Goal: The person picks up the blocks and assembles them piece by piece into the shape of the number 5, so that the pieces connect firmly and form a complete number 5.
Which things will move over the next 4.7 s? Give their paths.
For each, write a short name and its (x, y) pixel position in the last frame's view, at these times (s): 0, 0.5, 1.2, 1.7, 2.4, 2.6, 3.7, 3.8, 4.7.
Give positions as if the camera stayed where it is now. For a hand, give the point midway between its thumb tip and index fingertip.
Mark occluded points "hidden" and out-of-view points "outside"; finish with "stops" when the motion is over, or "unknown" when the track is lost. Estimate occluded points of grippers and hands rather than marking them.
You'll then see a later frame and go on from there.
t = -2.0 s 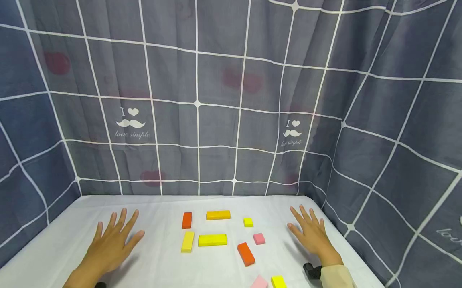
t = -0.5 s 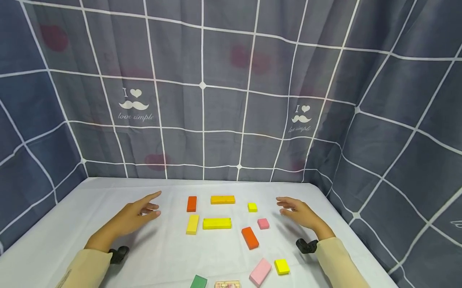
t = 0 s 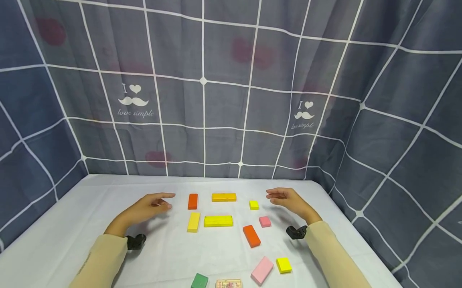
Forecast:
red-orange rectangular block: (193, 201) (193, 201) (193, 201) (193, 201) (194, 200) (195, 200) (203, 202) stops
left hand: (169, 204) (178, 202) (186, 201) (188, 201) (189, 202) (191, 203) (198, 204) stops
right hand: (268, 198) (256, 192) (240, 192) (234, 195) (230, 199) stops

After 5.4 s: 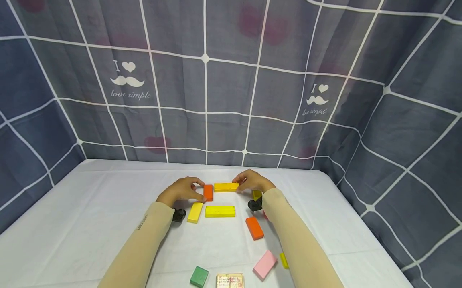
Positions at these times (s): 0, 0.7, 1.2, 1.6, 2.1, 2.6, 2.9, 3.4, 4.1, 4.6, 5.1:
left hand: (202, 195) (202, 196) (203, 194) (203, 194) (202, 193) (202, 193) (200, 191) (196, 197) (192, 210) (191, 216) (190, 216)
right hand: (233, 189) (233, 189) (233, 189) (233, 189) (233, 189) (233, 189) (234, 188) (240, 183) (256, 187) (260, 195) (259, 198)

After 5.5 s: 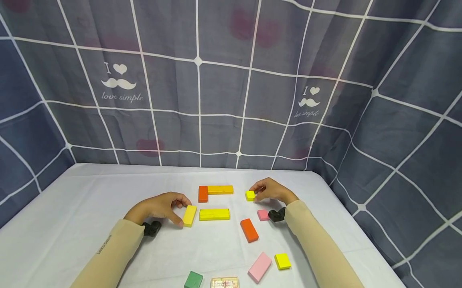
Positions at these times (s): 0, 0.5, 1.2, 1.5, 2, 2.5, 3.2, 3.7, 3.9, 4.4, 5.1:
small yellow square block: (250, 196) (246, 192) (240, 190) (238, 189) (236, 189) stops
right hand: (251, 198) (247, 194) (241, 192) (239, 192) (237, 191) (237, 191) (238, 186) (230, 189) (226, 192) (216, 203) (213, 217)

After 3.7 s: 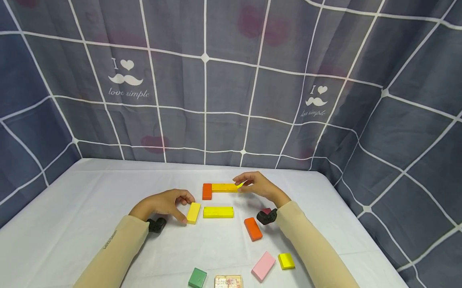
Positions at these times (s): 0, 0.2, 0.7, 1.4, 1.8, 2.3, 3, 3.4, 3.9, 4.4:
pale yellow rectangular block: (193, 213) (193, 212) (193, 213) (193, 213) (195, 213) (198, 212) (202, 211) (204, 209) stops
long bright yellow block: (218, 212) (218, 212) (218, 212) (219, 212) (219, 211) (222, 211) (225, 210) stops
left hand: (187, 217) (187, 217) (188, 217) (187, 216) (188, 217) (190, 215) (195, 214) (197, 213) stops
right hand: (234, 187) (230, 190) (220, 201) (218, 215) (219, 215) (222, 214) (226, 213) stops

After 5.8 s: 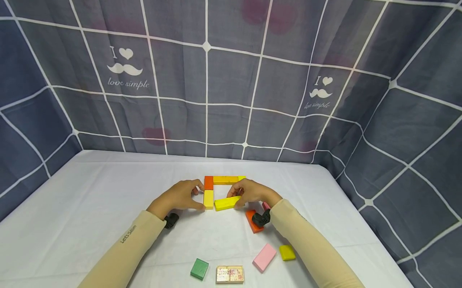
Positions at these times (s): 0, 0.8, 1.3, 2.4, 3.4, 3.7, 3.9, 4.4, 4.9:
right hand: (230, 206) (230, 205) (229, 203) (229, 205) (231, 201) (233, 193) (237, 193) (244, 196) (254, 199)

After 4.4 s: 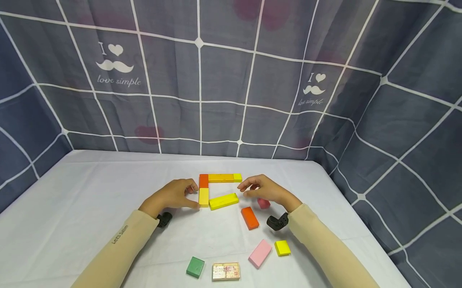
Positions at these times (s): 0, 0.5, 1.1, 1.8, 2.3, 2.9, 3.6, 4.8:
small pink square block: (263, 203) (263, 203) (263, 203) (264, 203) (263, 202) (260, 200) (257, 199) (247, 197)
right hand: (239, 194) (249, 197) (259, 202) (264, 206) (264, 206) (261, 204) (258, 203) (247, 200)

